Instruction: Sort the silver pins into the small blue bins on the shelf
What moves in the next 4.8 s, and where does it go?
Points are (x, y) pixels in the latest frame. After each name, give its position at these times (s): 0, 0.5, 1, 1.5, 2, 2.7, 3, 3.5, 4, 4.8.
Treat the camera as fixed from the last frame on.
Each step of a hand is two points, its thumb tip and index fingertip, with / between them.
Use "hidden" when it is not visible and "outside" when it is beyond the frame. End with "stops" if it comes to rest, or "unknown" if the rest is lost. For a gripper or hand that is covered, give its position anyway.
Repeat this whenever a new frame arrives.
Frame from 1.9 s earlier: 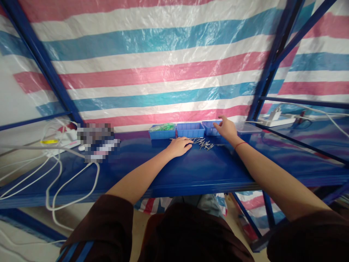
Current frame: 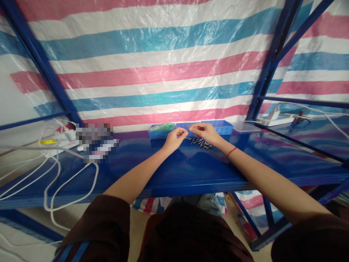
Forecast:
silver pin: (190, 128) (213, 119) hidden hidden hidden hidden hidden hidden hidden hidden
silver pin: hidden hidden (191, 140) (190, 136) (190, 134) (191, 128) (202, 119) hidden hidden hidden
left hand: (187, 133)/(187, 133) (190, 139)/(192, 138) (190, 141)/(192, 138) (188, 137)/(188, 134) (189, 134)/(188, 134) (187, 133)/(188, 132) (190, 135)/(190, 133) (193, 146)/(194, 145) (190, 142)/(190, 138) (188, 133)/(188, 133)
right hand: (190, 130)/(189, 131) (215, 122)/(212, 118) (197, 141)/(191, 142) (192, 135)/(191, 136) (189, 137)/(189, 139) (191, 130)/(191, 129) (205, 117)/(205, 118) (202, 141)/(198, 139) (198, 139)/(195, 139) (189, 137)/(187, 139)

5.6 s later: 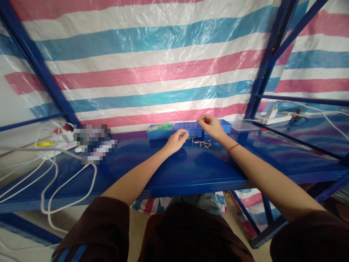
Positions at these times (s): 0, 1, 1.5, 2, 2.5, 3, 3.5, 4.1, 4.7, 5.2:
pile of silver pins: (201, 143) (201, 143) (201, 143) (201, 143) (201, 143) (201, 143) (201, 143) (189, 141) hidden hidden
silver pin: hidden (186, 137) (186, 132) (187, 128) (191, 126) hidden hidden hidden hidden hidden
left hand: (188, 135)/(188, 135) (182, 140)/(184, 138) (185, 131)/(184, 132) (184, 131)/(184, 130) (189, 136)/(188, 136) (188, 140)/(190, 137) (175, 135)/(179, 134) (177, 140)/(176, 139) (177, 141)/(176, 139) (178, 141)/(181, 141)
right hand: (199, 120)/(200, 123) (192, 137)/(190, 139) (187, 134)/(186, 135) (188, 130)/(189, 130) (190, 127)/(191, 128) (211, 129)/(207, 125) (201, 142)/(196, 141) (191, 140)/(185, 138) (186, 143)/(184, 140) (186, 142)/(184, 141)

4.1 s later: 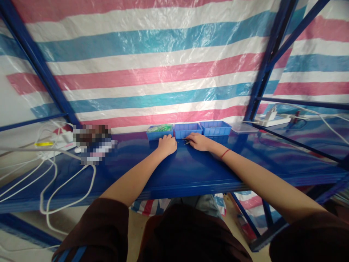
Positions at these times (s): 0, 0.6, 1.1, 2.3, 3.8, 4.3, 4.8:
left hand: (177, 141)/(175, 140) (177, 142)/(176, 140) (177, 142)/(180, 142) (188, 146)/(186, 144) (183, 130)/(183, 130) (183, 132)/(184, 133) (184, 146)/(181, 146)
right hand: (190, 142)/(185, 140) (185, 144)/(183, 141) (185, 143)/(184, 143) (189, 140)/(187, 142) (185, 133)/(186, 132) (189, 126)/(190, 126) (218, 121)/(220, 117)

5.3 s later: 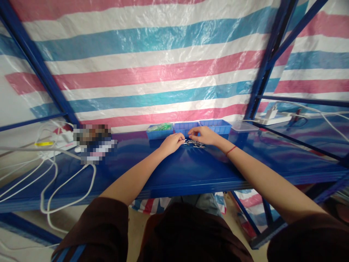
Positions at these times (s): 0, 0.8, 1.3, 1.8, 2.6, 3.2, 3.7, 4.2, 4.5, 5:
silver pin: (185, 138) (186, 131) (187, 128) hidden hidden hidden hidden hidden hidden hidden
silver pin: hidden hidden hidden hidden (185, 136) (185, 131) (187, 130) (213, 116) hidden hidden
left hand: (184, 141)/(185, 141) (185, 132)/(184, 132) (185, 132)/(184, 132) (181, 146)/(182, 145) (185, 135)/(185, 133) (184, 132)/(183, 131) (182, 133)/(183, 132) (184, 141)/(186, 138) (184, 142)/(185, 144) (182, 137)/(185, 136)
right hand: (191, 137)/(189, 137) (187, 134)/(187, 136) (188, 129)/(189, 129) (217, 120)/(217, 114) (184, 140)/(186, 143) (186, 134)/(187, 135) (187, 132)/(187, 131) (211, 117)/(212, 117) (213, 120)/(213, 117) (193, 134)/(191, 134)

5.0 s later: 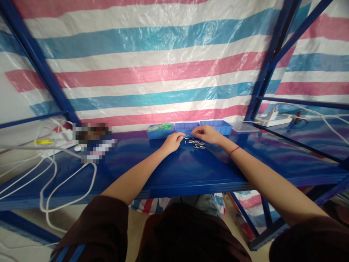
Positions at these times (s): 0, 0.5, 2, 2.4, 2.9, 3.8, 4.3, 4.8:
silver pin: (187, 135) (187, 131) (201, 124) hidden hidden hidden hidden hidden
silver pin: hidden hidden hidden (186, 141) (186, 134) (211, 120) hidden hidden
left hand: (182, 137)/(186, 136) (184, 134)/(185, 133) (188, 144)/(190, 141) (185, 143)/(187, 143) (185, 135)/(186, 132) (187, 143)/(188, 141) (183, 134)/(185, 137) (186, 134)/(188, 137)
right hand: (194, 134)/(191, 134) (188, 132)/(188, 131) (202, 127)/(202, 131) (195, 136)/(194, 139) (187, 135)/(187, 136) (211, 121)/(211, 126) (189, 135)/(187, 135) (188, 132)/(188, 133)

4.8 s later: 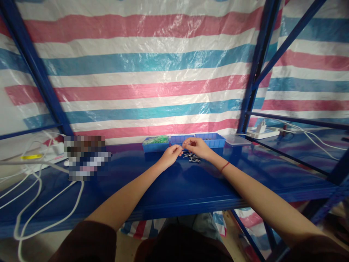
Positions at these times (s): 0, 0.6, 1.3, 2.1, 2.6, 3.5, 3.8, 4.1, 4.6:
silver pin: (183, 148) (183, 146) (202, 134) hidden hidden hidden hidden hidden hidden
silver pin: hidden hidden hidden hidden (182, 146) (183, 146) (196, 137) hidden hidden
silver pin: hidden hidden hidden hidden hidden hidden hidden (183, 156) (182, 148)
left hand: (182, 147)/(184, 151) (181, 147)/(181, 145) (189, 164)/(194, 162) (186, 156)/(186, 158) (179, 148)/(182, 150) (182, 148)/(181, 146) (183, 152)/(183, 147) (183, 157)/(183, 159) (180, 148)/(181, 151)
right hand: (183, 146)/(183, 147) (184, 147)/(184, 149) (201, 134)/(201, 140) (191, 145)/(189, 147) (184, 145)/(183, 146) (185, 149)/(184, 150) (195, 138)/(197, 141) (207, 135)/(207, 138) (185, 150)/(184, 150)

